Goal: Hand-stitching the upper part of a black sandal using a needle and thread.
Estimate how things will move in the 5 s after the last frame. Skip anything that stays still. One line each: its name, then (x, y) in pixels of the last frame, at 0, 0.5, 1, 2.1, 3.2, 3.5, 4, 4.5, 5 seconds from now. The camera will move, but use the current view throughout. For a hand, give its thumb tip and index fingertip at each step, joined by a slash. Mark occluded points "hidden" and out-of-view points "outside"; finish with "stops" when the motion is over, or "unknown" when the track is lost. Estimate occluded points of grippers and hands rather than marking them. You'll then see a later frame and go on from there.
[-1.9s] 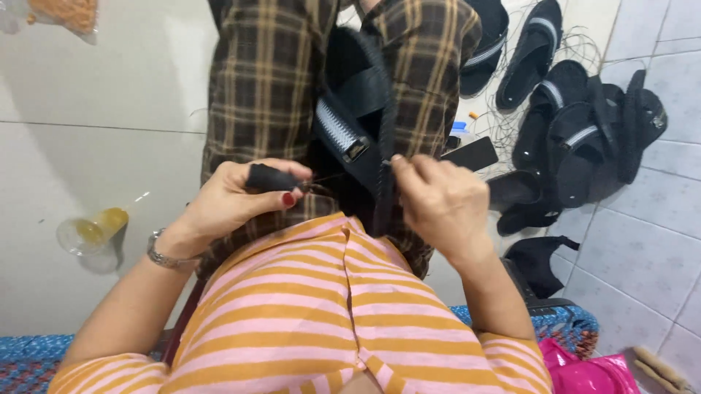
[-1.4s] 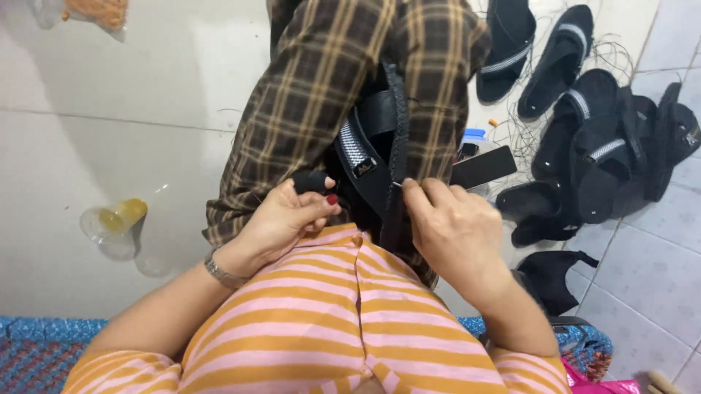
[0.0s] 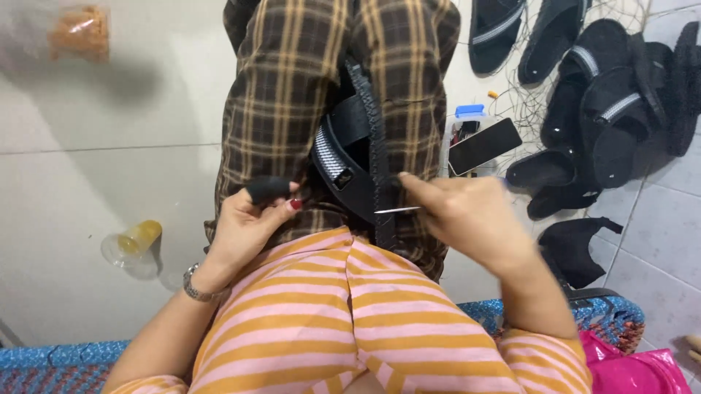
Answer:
black sandal with patterned strap: (355, 148) (355, 148) (355, 148) (357, 142) (358, 133) (360, 131) (363, 125) (353, 131) (353, 131)
wooden-handled stitching awl: (422, 209) (426, 203) (431, 197) (385, 151) (421, 187) (420, 183) (398, 176) (376, 178) (453, 197)
black sewing thread: (311, 195) (217, 160) (327, 208) hidden hidden hidden hidden (331, 215) (339, 182)
left hand: (298, 202)/(292, 179) (205, 184)/(194, 179) (299, 235)/(291, 232) (372, 231)/(348, 213) (354, 223)/(339, 124) (365, 215)/(338, 117) (383, 208)/(356, 120) (310, 225)/(323, 206) (328, 187)/(325, 165)
right hand: (427, 203)/(410, 185) (589, 172)/(581, 168) (425, 199)/(412, 174) (375, 133)/(391, 78) (416, 204)/(385, 175) (413, 200)/(382, 173) (403, 201)/(380, 164) (397, 197)/(394, 196) (469, 221)/(450, 203)

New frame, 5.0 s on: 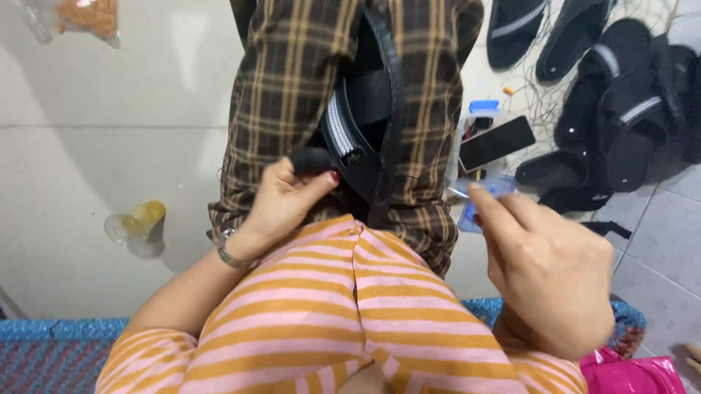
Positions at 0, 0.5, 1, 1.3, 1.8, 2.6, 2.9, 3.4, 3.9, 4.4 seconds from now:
wooden-handled stitching awl: (464, 195) (443, 219) (455, 226) (426, 212) (413, 202) hidden hidden (433, 191) (424, 172) (431, 170)
black sewing thread: (348, 175) (341, 178) (342, 182) (343, 183) (319, 173) (291, 166) (219, 143) (387, 188) (281, 176) hidden
left hand: (336, 180)/(334, 158) (322, 184)/(324, 164) (327, 184)/(329, 165) (333, 187)/(332, 168) (298, 177)/(296, 159) (253, 167)/(249, 155) (204, 157)/(198, 141) (329, 203)/(313, 165) (248, 179)/(236, 200) (370, 216)/(349, 102)
right hand: (480, 220)/(461, 201) (401, 221)/(402, 222) (416, 237)/(421, 231) (392, 210)/(393, 215) (383, 188)/(392, 181) (558, 158)/(558, 161) unknown

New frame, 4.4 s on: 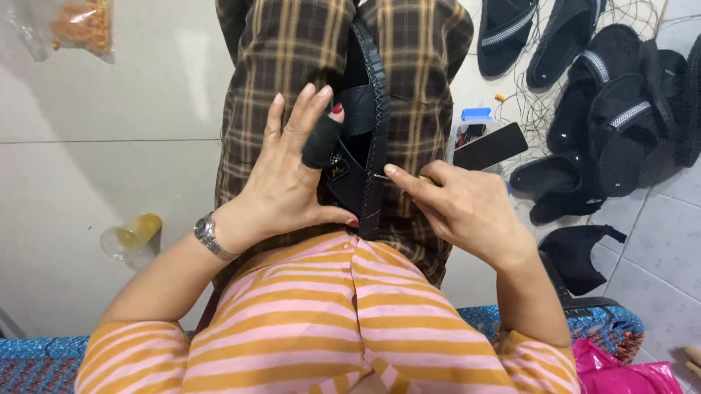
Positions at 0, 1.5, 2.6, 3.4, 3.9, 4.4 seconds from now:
wooden-handled stitching awl: (421, 180) (386, 172) (399, 189) (431, 195) hidden hidden
black sewing thread: hidden (319, 205) (338, 205) (281, 173) (261, 173) (316, 185)
left hand: (361, 225)/(336, 114) (297, 211)/(294, 189) (325, 216)/(325, 201) (258, 178)/(252, 157) (225, 172)/(217, 161) (287, 195)/(289, 168)
right hand: (416, 194)/(389, 169) (396, 188)/(384, 175) (406, 204)/(383, 186) (397, 209)/(398, 209) (514, 171)/(510, 157) (473, 190)/(477, 149)

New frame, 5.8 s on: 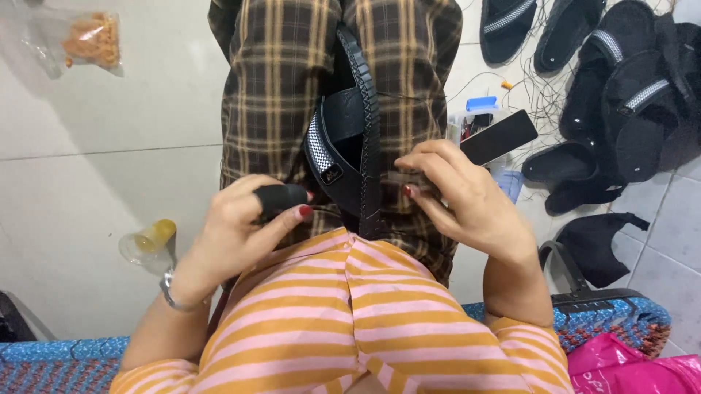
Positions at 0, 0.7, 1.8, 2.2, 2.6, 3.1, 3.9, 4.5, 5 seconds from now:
black sandal with patterned strap: (346, 135) (348, 129) (348, 137) (329, 127) (339, 162) (330, 167) (383, 155) (368, 145) (361, 131)
wooden-handled stitching awl: (416, 182) (405, 179) (380, 151) (316, 134) (399, 198) (483, 243) (464, 180) hidden hidden
black sewing thread: (323, 208) (335, 210) hidden hidden hidden (146, 143) hidden hidden (209, 99)
left hand: (306, 221)/(299, 213) (306, 221)/(318, 213) (366, 225)/(335, 161) (363, 218)/(344, 160) (352, 239)/(331, 150) outside (350, 204)/(356, 194) (360, 198)/(355, 181) (367, 208)/(358, 173)
right hand: (407, 192)/(399, 166) (362, 183)/(372, 166) (360, 144)/(378, 74) (331, 126)/(324, 62) (374, 198)/(375, 161) (434, 238)/(420, 215) (430, 171)/(446, 121) (422, 149)/(423, 142) (465, 171)/(446, 144)

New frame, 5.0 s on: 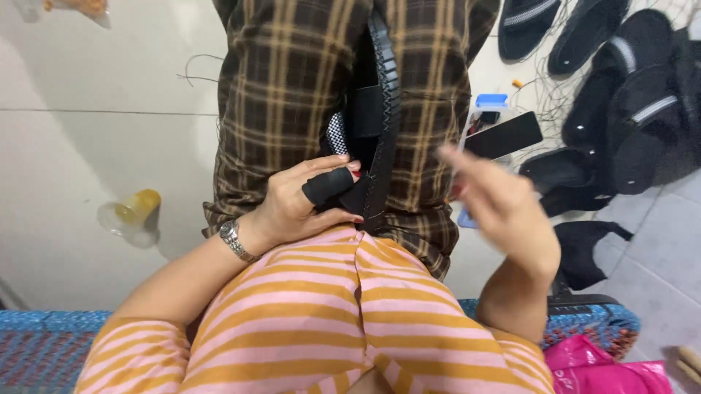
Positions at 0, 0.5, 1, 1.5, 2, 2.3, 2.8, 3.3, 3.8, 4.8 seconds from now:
wooden-handled stitching awl: hidden (429, 190) (417, 185) (386, 184) (446, 218) (391, 183) (392, 185) (438, 210) (453, 206) (409, 227)
black sewing thread: (200, 68) (200, 68) (200, 68) (200, 68) (190, 60) (191, 42) (198, 43) (198, 62) (205, 61) (192, 83)
left hand: (360, 210)/(356, 174) (359, 215)/(354, 179) (361, 217)/(355, 180) (347, 216)/(346, 187) (329, 195)/(311, 166) (325, 210)/(341, 205) (349, 184)/(360, 175) (369, 187)/(368, 148) (376, 181)/(374, 150) (325, 181)/(339, 150)
right hand: (464, 183)/(448, 152) (423, 204)/(387, 174) (418, 207)/(384, 170) (393, 197)/(380, 178) (366, 196)/(358, 187) (388, 195)/(395, 179) (411, 215)/(390, 186) (394, 213)/(396, 209) (413, 198)/(410, 201) (393, 226)/(374, 213)

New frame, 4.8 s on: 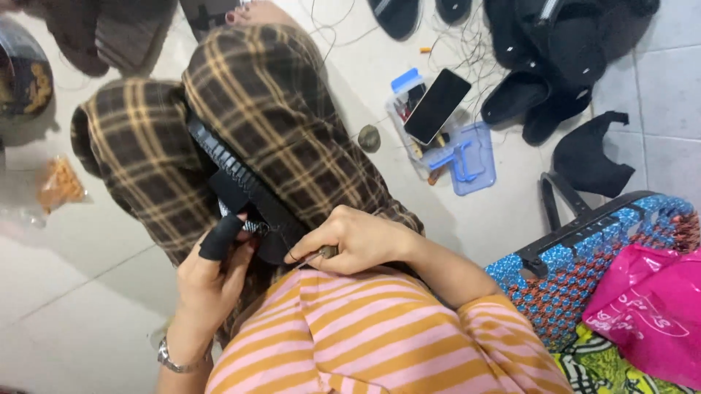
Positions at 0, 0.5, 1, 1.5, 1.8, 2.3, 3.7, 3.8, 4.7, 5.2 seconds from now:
black sandal with patterned strap: (241, 195) (249, 195) (249, 195) (249, 195) (249, 195) (249, 195) (249, 195) (249, 195) (259, 193) (268, 187)
wooden-handled stitching awl: (325, 253) (543, 163) (336, 220) (342, 210) (339, 206) (332, 201) hidden hidden (324, 220) (297, 222)
black sewing thread: (102, 234) (106, 243) (169, 244) (224, 245) (286, 224) (274, 223) (136, 283) (128, 280) (60, 253) (60, 253)
left hand: (246, 250)/(238, 222) (80, 248)/(27, 265) (195, 254)/(192, 240) (147, 273)/(136, 236) (243, 272)/(226, 287) (206, 203)/(230, 206) (96, 313)/(99, 276) unknown
right hand: (310, 260)/(286, 259) (535, 154)/(576, 157) (322, 224)/(309, 197) (310, 214)/(314, 213) (307, 212)/(310, 211) (303, 208)/(305, 199) (313, 319)/(285, 296) (333, 256)/(293, 243) (338, 235)/(285, 218) (328, 240)/(286, 217)

